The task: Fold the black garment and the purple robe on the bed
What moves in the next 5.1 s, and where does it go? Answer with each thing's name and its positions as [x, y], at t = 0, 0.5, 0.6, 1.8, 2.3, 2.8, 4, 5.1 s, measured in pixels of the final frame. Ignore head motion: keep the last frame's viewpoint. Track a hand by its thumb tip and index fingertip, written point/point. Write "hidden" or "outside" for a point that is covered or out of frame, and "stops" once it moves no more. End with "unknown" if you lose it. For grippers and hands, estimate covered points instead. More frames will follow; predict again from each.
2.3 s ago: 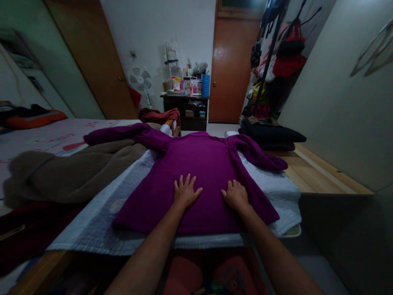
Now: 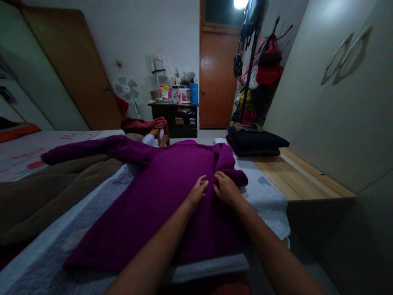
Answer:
purple fleece robe: [176, 193] [175, 193] [174, 193] [171, 194] [170, 194] [170, 194] [166, 190] [164, 194]
left hand: [207, 181]/[208, 177] [223, 183]/[222, 178] [223, 183]/[221, 179] [157, 162]/[159, 149] unknown
right hand: [216, 185]/[212, 176] [237, 191]/[235, 191] [241, 197]/[242, 195] [212, 217]/[208, 214] [205, 228]/[202, 226] [207, 225]/[202, 227] [206, 216]/[203, 204] [228, 249]/[220, 240]

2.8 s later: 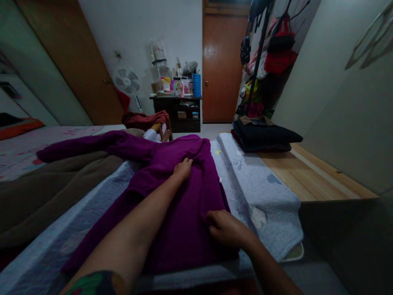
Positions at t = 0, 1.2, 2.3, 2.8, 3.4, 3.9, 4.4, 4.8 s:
left hand: [190, 169]/[194, 163] [198, 181]/[193, 167] [201, 222]/[203, 205] [202, 218]/[201, 203] [201, 226]/[206, 209] [201, 226]/[206, 210] unknown
right hand: [214, 228]/[208, 229] [212, 218]/[208, 204] [236, 254]/[227, 244] [233, 249]/[228, 253] [210, 184]/[206, 181] [209, 185]/[207, 185] [213, 183]/[210, 183] [216, 190]/[210, 186]

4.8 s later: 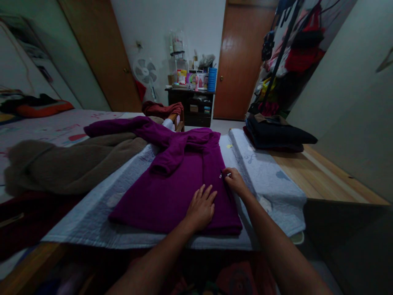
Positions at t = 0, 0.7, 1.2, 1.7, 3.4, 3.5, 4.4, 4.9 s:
purple fleece robe: [183, 175] [183, 175] [183, 176] [185, 171] [190, 161] stops
right hand: [227, 178]/[222, 174] [215, 176]/[213, 168] [215, 172]/[214, 170] [214, 161]/[213, 155] [218, 162]/[215, 153] stops

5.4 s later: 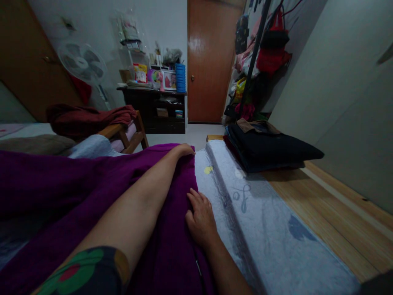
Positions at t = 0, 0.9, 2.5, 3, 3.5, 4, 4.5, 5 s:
purple fleece robe: [139, 220] [141, 218] [138, 220] [138, 220] [140, 219] [139, 220] [138, 222] [130, 232]

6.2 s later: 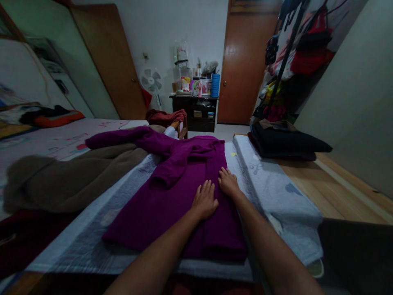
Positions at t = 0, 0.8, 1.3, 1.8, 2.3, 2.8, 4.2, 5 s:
left hand: [216, 201]/[214, 185] [211, 216]/[215, 197] [211, 226]/[215, 205] [212, 226]/[214, 206] [218, 233]/[218, 212] [218, 248]/[219, 239] [216, 243]/[218, 236] [176, 191]/[171, 180]
right hand: [219, 179]/[219, 171] [217, 220]/[218, 204] [222, 232]/[218, 215] [229, 247]/[222, 233] [240, 249]/[233, 248] [237, 254]/[231, 246] [238, 243]/[235, 244] [214, 218]/[215, 203]

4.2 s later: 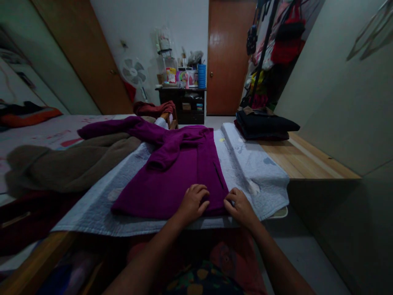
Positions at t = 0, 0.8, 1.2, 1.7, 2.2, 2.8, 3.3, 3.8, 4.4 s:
purple fleece robe: [179, 167] [179, 173] [178, 172] [177, 172] [176, 173] [175, 174] [178, 173] stops
left hand: [208, 203]/[209, 199] [172, 171]/[166, 163] [159, 153]/[152, 143] [155, 157]/[154, 154] [153, 138]/[148, 137] [137, 122]/[132, 115] [165, 137]/[171, 133] [172, 132]/[169, 133] [182, 133]/[185, 132]
right hand: [225, 201]/[223, 203] [207, 188]/[206, 178] [207, 188]/[207, 178] [207, 188]/[207, 178] [207, 188]/[207, 178] [210, 175]/[206, 170] [199, 144]/[200, 139] [201, 138]/[200, 141] [198, 141]/[201, 137]

